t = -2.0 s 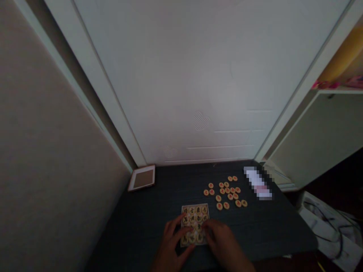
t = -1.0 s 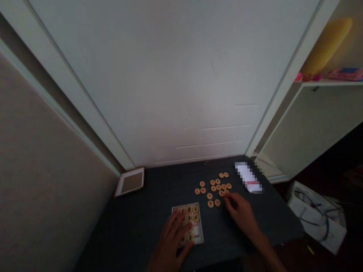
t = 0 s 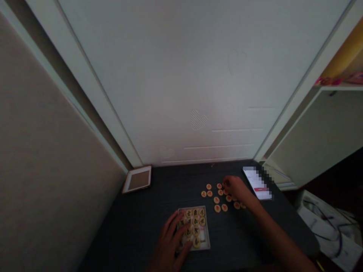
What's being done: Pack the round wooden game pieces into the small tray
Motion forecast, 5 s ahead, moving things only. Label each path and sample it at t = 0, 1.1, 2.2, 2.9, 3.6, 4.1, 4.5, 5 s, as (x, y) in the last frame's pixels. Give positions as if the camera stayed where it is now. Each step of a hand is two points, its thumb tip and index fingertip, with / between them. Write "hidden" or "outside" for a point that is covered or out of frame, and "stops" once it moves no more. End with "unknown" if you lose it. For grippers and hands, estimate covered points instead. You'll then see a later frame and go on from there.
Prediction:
round wooden piece with dark character: hidden (229, 181) (209, 215) (205, 214) (205, 216) (206, 218) stops
left hand: (187, 240)/(191, 225) (185, 237)/(189, 227) (209, 217)/(211, 208) (207, 218)/(208, 209) (205, 220)/(208, 210) (207, 220)/(209, 212) stops
right hand: (225, 185)/(224, 186) (225, 182)/(224, 181) (211, 219)/(208, 211) (209, 213)/(207, 213) (207, 215)/(205, 213) (207, 221)/(207, 215) (209, 219)/(208, 219) (210, 222)/(207, 216)

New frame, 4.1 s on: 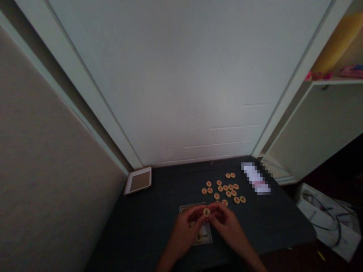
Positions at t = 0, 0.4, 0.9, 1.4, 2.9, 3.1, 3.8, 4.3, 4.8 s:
round wooden piece with dark character: (206, 213) (207, 215) (207, 214) (203, 222) stops
round wooden piece with dark character: (243, 199) (243, 199) (243, 199) (243, 199) (243, 199) (243, 199) (242, 200) (246, 203) (234, 210)
left hand: (207, 215)/(209, 208) (209, 217)/(210, 210) (208, 216)/(209, 209) (205, 227)/(208, 218) (196, 233)/(200, 223) (189, 241)/(187, 214) (193, 240)/(192, 214) (199, 219)/(201, 207) (195, 220)/(197, 207)
right hand: (208, 216)/(207, 211) (210, 214)/(208, 214) (210, 216)/(208, 211) (207, 218)/(205, 222) (217, 230)/(212, 229) (236, 216)/(232, 212) (243, 205)/(242, 199) (246, 208)/(245, 202) (235, 215)/(233, 207)

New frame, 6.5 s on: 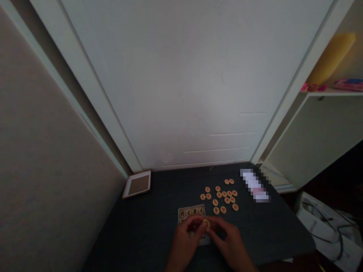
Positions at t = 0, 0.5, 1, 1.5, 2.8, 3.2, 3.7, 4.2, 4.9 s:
left hand: (206, 222)/(207, 220) (204, 224)/(205, 215) (203, 227)/(206, 216) (203, 227)/(206, 218) (205, 232)/(208, 224) (206, 231)/(208, 222) (205, 232)/(207, 224) (206, 229)/(208, 222) (203, 230)/(205, 223)

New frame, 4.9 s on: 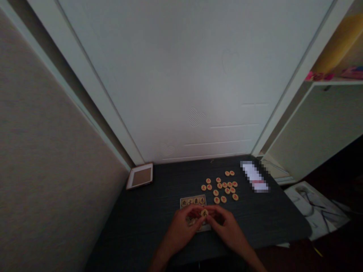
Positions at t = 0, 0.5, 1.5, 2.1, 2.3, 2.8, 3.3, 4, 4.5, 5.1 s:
round wooden piece with dark character: (205, 214) (199, 209) (205, 220) stops
left hand: (204, 217)/(206, 211) (199, 210)/(199, 205) (207, 224)/(207, 222) (204, 217)/(207, 219) (192, 213)/(195, 211) (186, 236)/(187, 214) (186, 235)/(187, 217) (186, 234)/(187, 221) (187, 230)/(187, 217) (187, 229)/(185, 208)
right hand: (206, 218)/(203, 211) (213, 216)/(210, 213) (214, 222)/(209, 222) (214, 222)/(209, 222) (213, 228)/(206, 223) (211, 233)/(206, 223) (209, 235)/(206, 224) (209, 234)/(206, 227) (242, 188)/(237, 181) (236, 188)/(234, 184)

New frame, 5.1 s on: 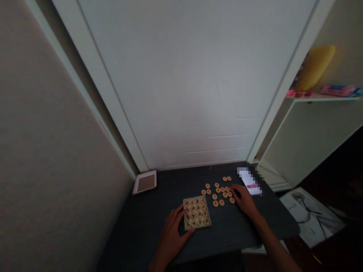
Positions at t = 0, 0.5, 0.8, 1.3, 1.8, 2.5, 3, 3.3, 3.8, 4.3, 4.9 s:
round wooden piece with red character: (231, 189) (232, 189) (234, 188) (237, 187) (198, 177) (195, 180) stops
left hand: (189, 229)/(187, 210) (189, 228)/(187, 210) (190, 228)/(187, 210) (186, 221)/(184, 207) (195, 178)/(195, 176) (195, 180)/(196, 179) stops
right hand: (232, 192)/(231, 189) (232, 192)/(231, 188) (234, 191)/(233, 187) (236, 189)/(236, 186) (200, 177)/(196, 174) (197, 181)/(194, 179) (197, 182)/(195, 178) (198, 180)/(198, 181) (198, 182)/(196, 180) stops

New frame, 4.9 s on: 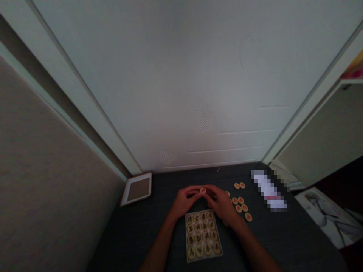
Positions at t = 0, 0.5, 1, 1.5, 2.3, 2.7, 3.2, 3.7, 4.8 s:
round wooden piece with red character: (203, 191) (204, 193) (205, 192) (205, 193) (191, 220) (191, 218) (190, 220) stops
left hand: (203, 195)/(204, 188) (202, 194)/(204, 192) (202, 195)/(205, 191) (197, 189)/(199, 186) (190, 228)/(189, 215) (189, 227)/(189, 217) (190, 225)/(192, 219) stops
right hand: (204, 195)/(201, 189) (206, 192)/(204, 191) (204, 194)/(205, 191) (205, 193)/(206, 194) (192, 221)/(191, 218) (193, 220)/(193, 220) (216, 210)/(216, 212) (256, 230)/(253, 221) (229, 207)/(227, 206)

